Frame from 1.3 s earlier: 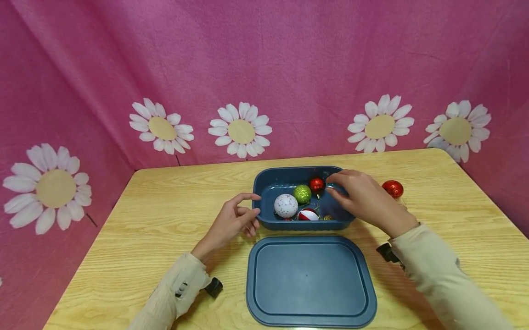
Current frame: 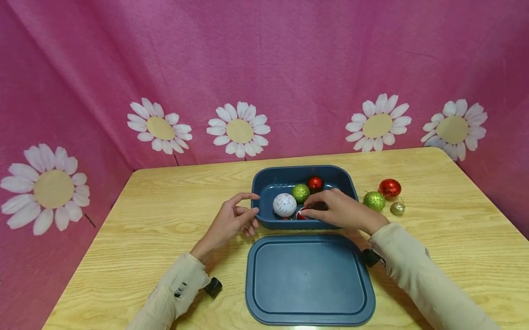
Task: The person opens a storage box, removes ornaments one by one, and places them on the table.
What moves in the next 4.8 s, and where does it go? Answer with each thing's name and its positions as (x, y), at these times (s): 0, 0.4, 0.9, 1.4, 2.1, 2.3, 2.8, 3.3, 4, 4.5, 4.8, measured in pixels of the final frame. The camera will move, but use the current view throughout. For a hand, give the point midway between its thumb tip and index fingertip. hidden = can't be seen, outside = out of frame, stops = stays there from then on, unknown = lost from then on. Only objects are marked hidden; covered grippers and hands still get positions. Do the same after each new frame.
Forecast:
red and white striped ornament: (303, 214) (304, 213) (307, 209) (313, 201) (321, 190) (323, 189) (339, 189) (364, 184) (398, 184) (403, 188) (400, 190)
right hand: (304, 211) (305, 209) (306, 204) (311, 195) (320, 187) (323, 185) (338, 186) (362, 181) (391, 180) (396, 184) (393, 186)

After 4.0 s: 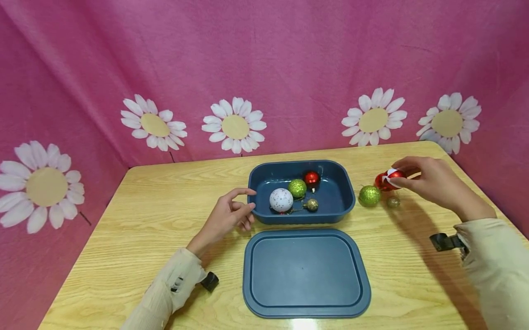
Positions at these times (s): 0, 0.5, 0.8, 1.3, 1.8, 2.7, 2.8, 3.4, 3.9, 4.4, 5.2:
right hand: (387, 175) (392, 179) (388, 181) (385, 183) (387, 178) (363, 179) (359, 180) (331, 186) (315, 194) (311, 199) (311, 204)

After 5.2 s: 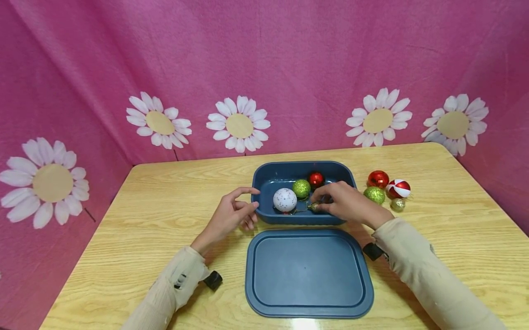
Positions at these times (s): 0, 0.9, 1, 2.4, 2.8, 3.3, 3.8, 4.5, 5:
small gold glitter ornament: (315, 207) (318, 205) (319, 205) (338, 195) (350, 193) (369, 182) (400, 172) (416, 178) (416, 186)
right hand: (314, 204) (316, 202) (317, 201) (337, 195) (349, 192) (367, 178) (397, 169) (411, 175) (411, 182)

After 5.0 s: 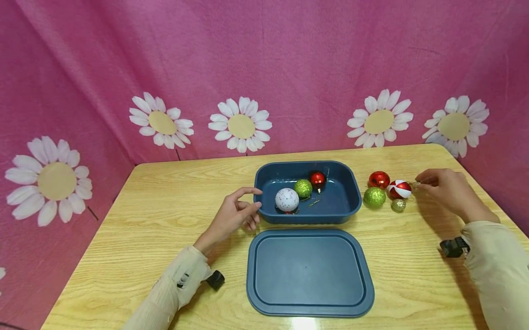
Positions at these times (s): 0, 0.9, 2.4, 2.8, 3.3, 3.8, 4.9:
right hand: (412, 183) (415, 177) (347, 172) (325, 178) (303, 185) (286, 197) (290, 190)

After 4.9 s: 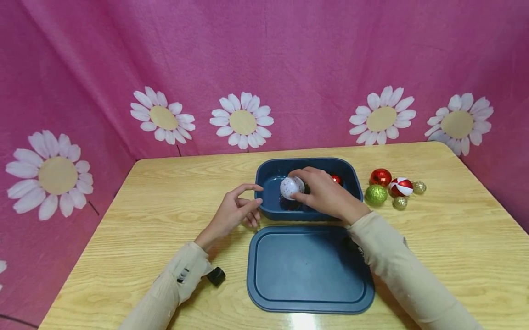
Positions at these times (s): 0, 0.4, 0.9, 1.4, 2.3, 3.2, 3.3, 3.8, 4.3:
white speckled ornament: (292, 188) (297, 183) (303, 178) (309, 178) (336, 184) (391, 192) (389, 197) (382, 205) (379, 206)
right hand: (291, 186) (296, 181) (301, 176) (308, 175) (334, 182) (386, 190) (384, 195) (378, 203) (374, 201)

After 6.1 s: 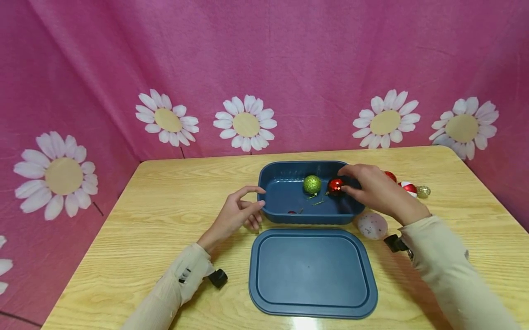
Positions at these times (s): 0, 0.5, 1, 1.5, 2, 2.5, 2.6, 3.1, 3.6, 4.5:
shiny red ornament: (336, 186) (337, 187) (337, 190) (337, 189) (341, 185) (346, 180) (345, 180) (350, 183) (364, 183) (390, 197)
right hand: (340, 182) (335, 186) (334, 190) (334, 188) (338, 185) (342, 180) (341, 181) (347, 183) (361, 184) (384, 197)

